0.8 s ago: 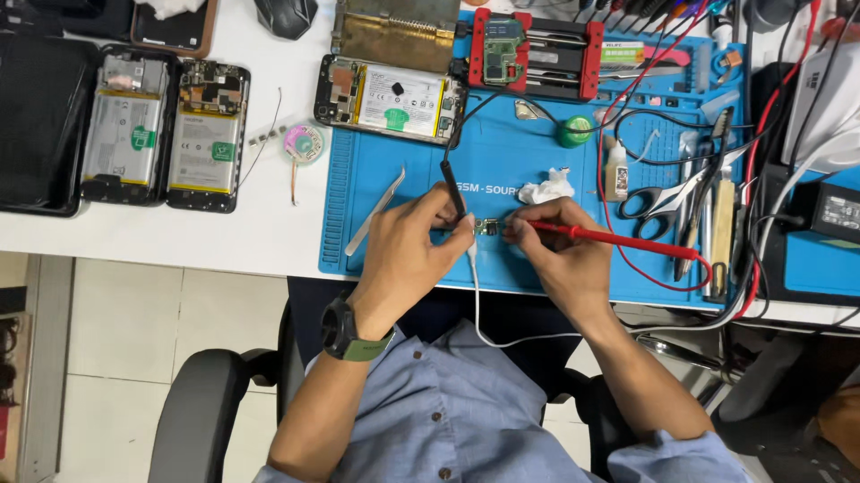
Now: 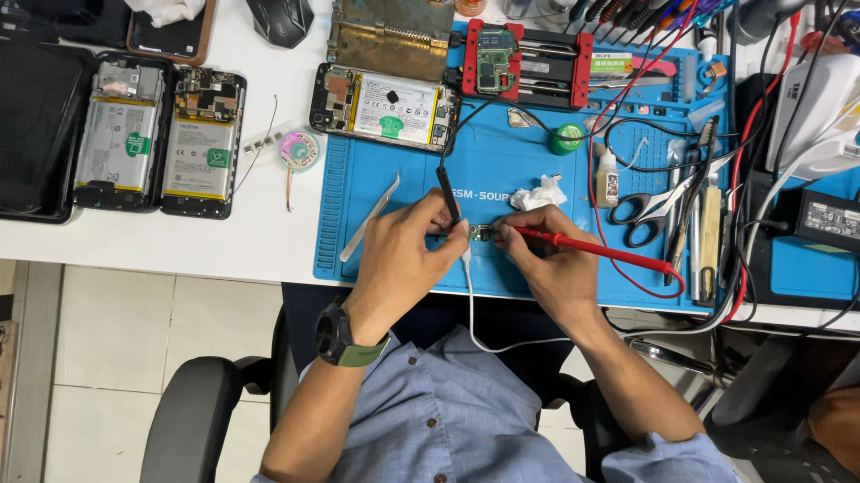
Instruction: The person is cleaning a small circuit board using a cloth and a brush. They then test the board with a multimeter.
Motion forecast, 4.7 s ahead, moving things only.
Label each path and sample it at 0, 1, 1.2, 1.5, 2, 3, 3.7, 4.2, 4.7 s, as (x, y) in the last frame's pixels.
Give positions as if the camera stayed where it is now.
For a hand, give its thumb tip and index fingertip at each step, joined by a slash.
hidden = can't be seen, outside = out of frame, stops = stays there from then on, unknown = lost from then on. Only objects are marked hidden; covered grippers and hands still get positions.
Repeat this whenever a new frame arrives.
red multimeter probe: (589, 248) (619, 268) (598, 274) (589, 219) (585, 209) (591, 195) (568, 200) (575, 197) (576, 194)
black multimeter probe: (449, 195) (441, 220) (439, 219) (435, 222) (438, 224) (448, 209) (441, 215) stops
right hand: (500, 228)/(505, 223) (526, 228)/(540, 225) (533, 236)/(545, 234) (500, 234)/(503, 241) (494, 233)/(507, 229) (494, 222)/(499, 214) (489, 232)/(494, 219) stops

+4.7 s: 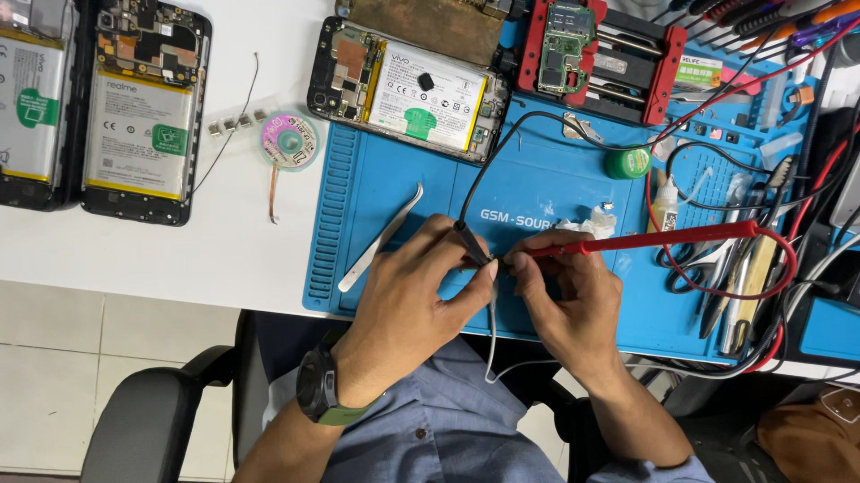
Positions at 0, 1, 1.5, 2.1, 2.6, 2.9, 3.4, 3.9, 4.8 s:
red multimeter probe: (637, 240) (618, 238) (608, 242) (632, 239) (611, 225) (604, 211) (599, 202) (593, 202) (592, 196)
left hand: (491, 266)/(479, 266) (495, 269)/(487, 262) (486, 270)/(474, 267) (488, 261)/(480, 259) (500, 256)/(497, 258) (503, 268)/(498, 262) (502, 268)/(498, 260) (509, 278)/(503, 262) (505, 274)/(495, 271)

